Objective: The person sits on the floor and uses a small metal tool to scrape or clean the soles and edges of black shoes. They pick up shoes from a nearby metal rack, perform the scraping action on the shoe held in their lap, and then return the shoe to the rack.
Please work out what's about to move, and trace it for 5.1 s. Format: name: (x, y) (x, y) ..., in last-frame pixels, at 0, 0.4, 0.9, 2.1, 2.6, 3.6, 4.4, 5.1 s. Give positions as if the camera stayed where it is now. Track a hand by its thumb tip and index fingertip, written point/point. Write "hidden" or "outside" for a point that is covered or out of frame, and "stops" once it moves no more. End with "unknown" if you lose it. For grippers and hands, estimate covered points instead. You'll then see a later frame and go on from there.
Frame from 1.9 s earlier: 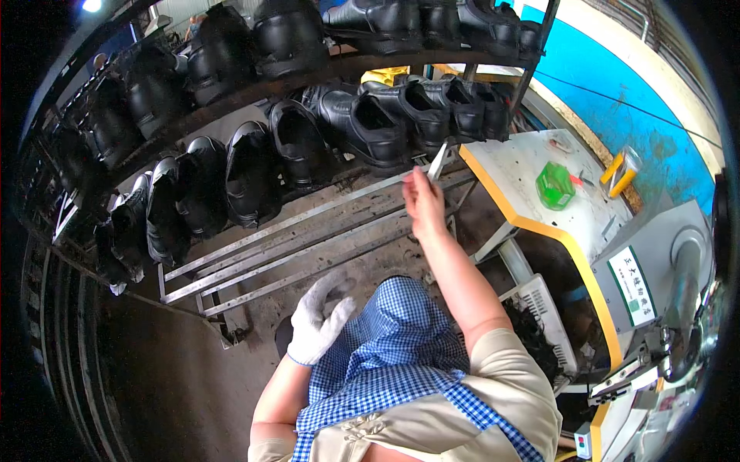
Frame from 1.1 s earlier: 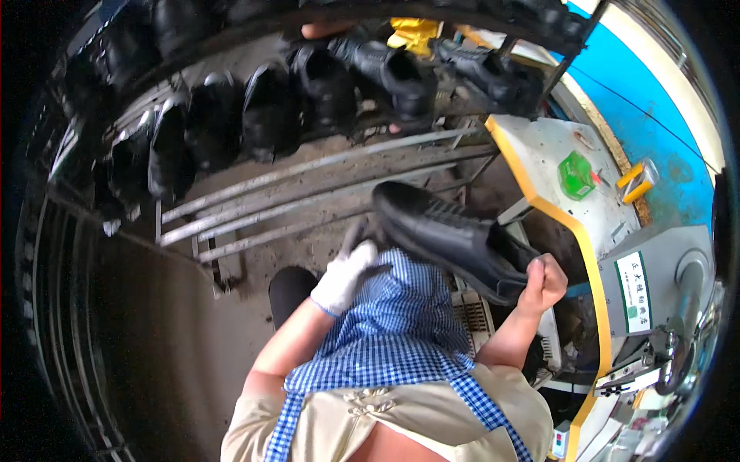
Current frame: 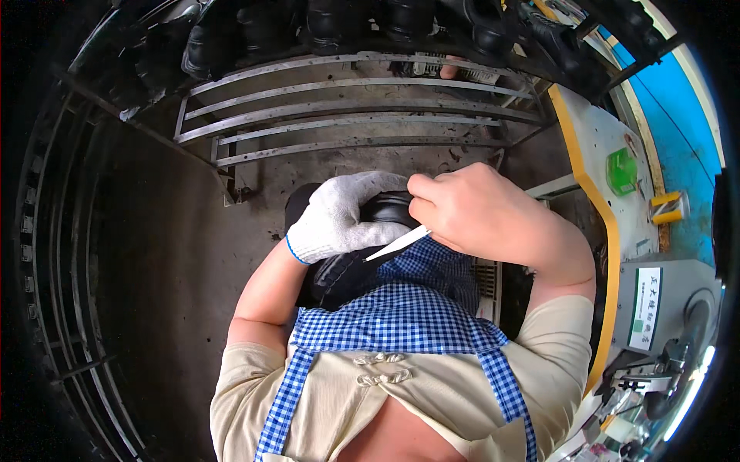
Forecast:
small knife with yellow handle: (405, 240) (411, 237) hidden (420, 183) hidden hidden (614, 69) (603, 94)
black shoe: (361, 243) (363, 243) (353, 165) (371, 179) (394, 183) (545, 39) (525, 31) (525, 31)
left hand: (403, 238)/(402, 186) (400, 242)/(399, 194) (263, 128)/(284, 121) (405, 209)/(410, 182) (403, 216)/(416, 189) (402, 212)/(404, 189) (351, 208)/(353, 198) (366, 218)/(367, 207)
right hand: (434, 220)/(433, 212) (429, 224)/(435, 210) (404, 235)/(427, 158) (413, 186)/(418, 170) (432, 199)/(437, 172) (533, 78)/(571, 86) (600, 65)/(599, 75) (584, 78)/(584, 78)

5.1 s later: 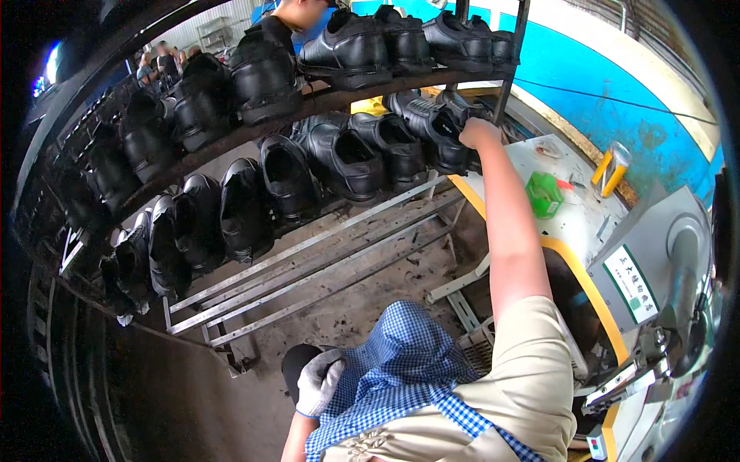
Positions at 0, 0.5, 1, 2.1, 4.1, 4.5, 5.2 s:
small knife with yellow handle: (486, 141) (484, 171) (487, 270) (374, 371) (349, 383) (355, 379) hidden
pair of black shoes: (445, 127) (465, 151) (450, 211) (324, 361) (328, 359) (321, 360) (247, 361)
left hand: (340, 365)/(338, 356) (349, 366)/(349, 358) (355, 361)/(355, 353) (336, 391)/(328, 376) (334, 362)/(322, 336) (328, 369)/(318, 341) (213, 347)/(214, 330)
right hand: (468, 134)/(469, 132) (487, 181)/(494, 179) (484, 270)/(491, 272) (378, 370)/(372, 363) (364, 362)/(352, 358) (353, 361)/(354, 357) (373, 371)/(365, 358)

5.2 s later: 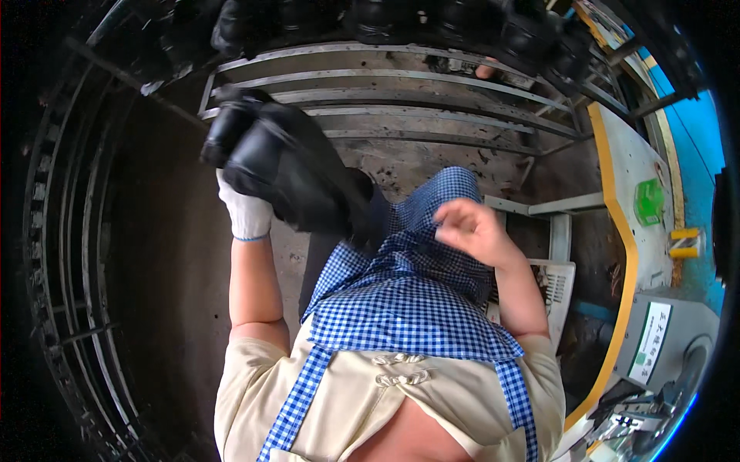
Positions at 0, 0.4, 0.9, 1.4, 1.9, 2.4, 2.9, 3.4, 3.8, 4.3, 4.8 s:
small knife with yellow handle: hidden hidden (445, 183) (430, 185) (384, 208) (438, 153) (405, 220) (387, 229) (383, 227) (408, 224) hidden
pair of black shoes: (289, 167) (386, 225) (350, 228) (341, 228) (339, 230) (338, 231) (322, 218) stops
left hand: (257, 135)/(267, 114) (314, 222)/(333, 214) (290, 252)/(302, 242) (292, 248)/(305, 240) (290, 249)/(304, 242) (289, 252)/(301, 242) (279, 251)/(296, 241) (279, 250)/(297, 240) (282, 252)/(299, 242) (282, 248)/(300, 238) (254, 230)/(263, 217)
right hand: (436, 246)/(436, 225) (422, 231)/(441, 182) (423, 180)/(419, 167) (409, 191)/(405, 175) (401, 201)/(401, 189) (411, 181)/(416, 180) (401, 225)/(399, 215) (401, 229)/(399, 220) (401, 226)/(401, 217) (402, 231)/(408, 225) (438, 193)/(440, 213)

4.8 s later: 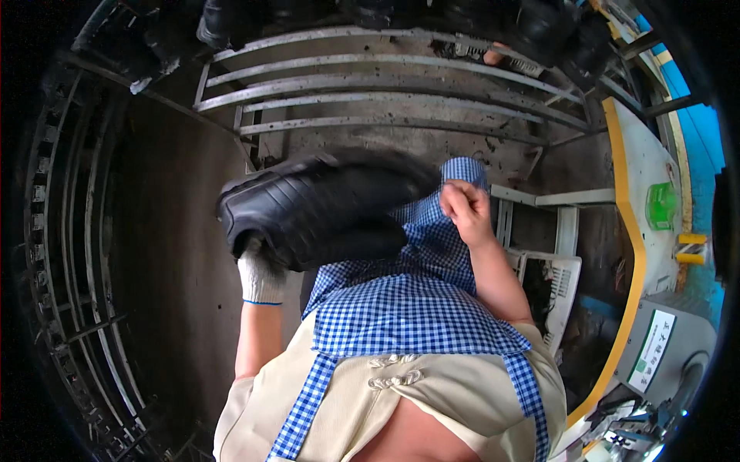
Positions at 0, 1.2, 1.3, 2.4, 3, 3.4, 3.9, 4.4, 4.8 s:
small knife with yellow handle: hidden hidden hidden (650, 108) hidden hidden hidden (471, 157) hidden
pair of black shoes: (324, 210) (659, 195) (660, 185) (635, 79) stops
left hand: (254, 222)/(263, 207) (583, 229)/(598, 230) (593, 216)/(607, 216) (616, 117)/(638, 107) (408, 178)/(417, 169) (223, 175)/(228, 154) unknown
right hand: (447, 187)/(449, 208) (626, 241)/(616, 213) (630, 233)/(621, 206) (642, 119)/(650, 113) (637, 125)/(643, 119) (635, 118)/(642, 112) (499, 130)/(488, 127) (462, 166)/(458, 162) (603, 132)/(597, 115)

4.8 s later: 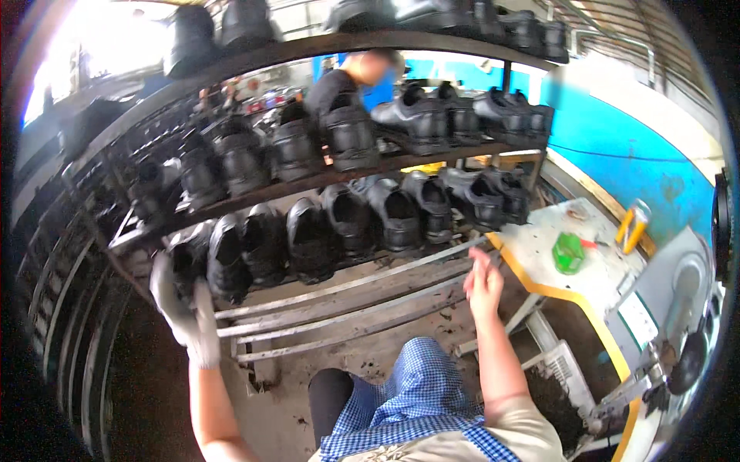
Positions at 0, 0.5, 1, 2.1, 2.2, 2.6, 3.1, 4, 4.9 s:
small knife with yellow handle: hidden hidden hidden (595, 316) (506, 307) (412, 344) (367, 371) (373, 352) (389, 357)
black shoe: (536, 119) (536, 119) (531, 118) (506, 292) (425, 327) (357, 361) (335, 363) (340, 364) (335, 350)
left hand: (198, 282)/(162, 262) (316, 394)/(304, 375) (324, 391)/(314, 375) (350, 378)/(342, 354) (356, 370)/(340, 332) (346, 357)/(360, 347) (366, 370)/(367, 364) (372, 364)/(367, 367) (372, 360)/(368, 351)
right hand: (476, 261)/(468, 253) (552, 136)/(551, 128) (526, 136)/(557, 129) (514, 336)/(574, 281) (450, 350)/(479, 285) (386, 374)/(387, 322) (388, 361)/(378, 353) (390, 354)/(386, 346) (382, 360)/(382, 355)

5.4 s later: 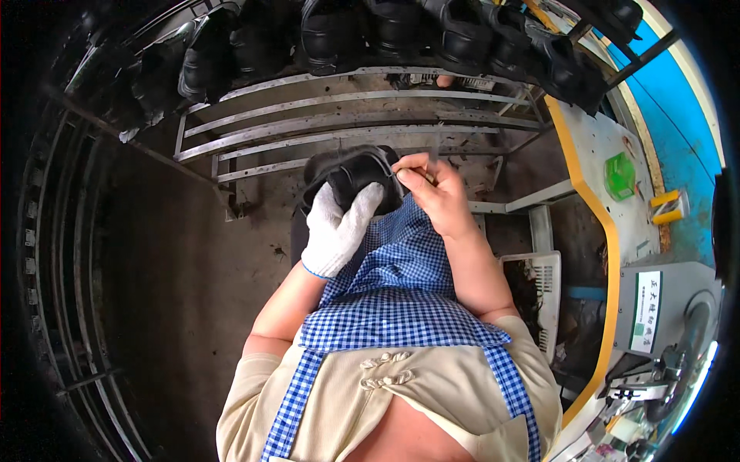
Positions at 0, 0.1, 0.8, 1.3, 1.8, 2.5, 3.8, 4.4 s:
small knife with yellow handle: (425, 173) (425, 174) hidden hidden hidden hidden (479, 207) (412, 248)
black shoe: (353, 179) (352, 178) (329, 202) (285, 254) (279, 249) (310, 207) (370, 167) (358, 247)
left hand: (374, 188)/(374, 169) (372, 192)/(370, 171) (389, 216)/(380, 205) (352, 243)/(343, 239) (354, 242)/(346, 243) (359, 253)/(359, 235) (339, 166)/(306, 120) (391, 235)/(394, 179)
right hand: (403, 170)/(396, 167) (397, 177)/(396, 170) (391, 215)/(398, 218) (354, 245)/(358, 245) (357, 241)/(366, 243) (362, 258)/(362, 192) (463, 218)/(465, 186) (437, 222)/(437, 211)

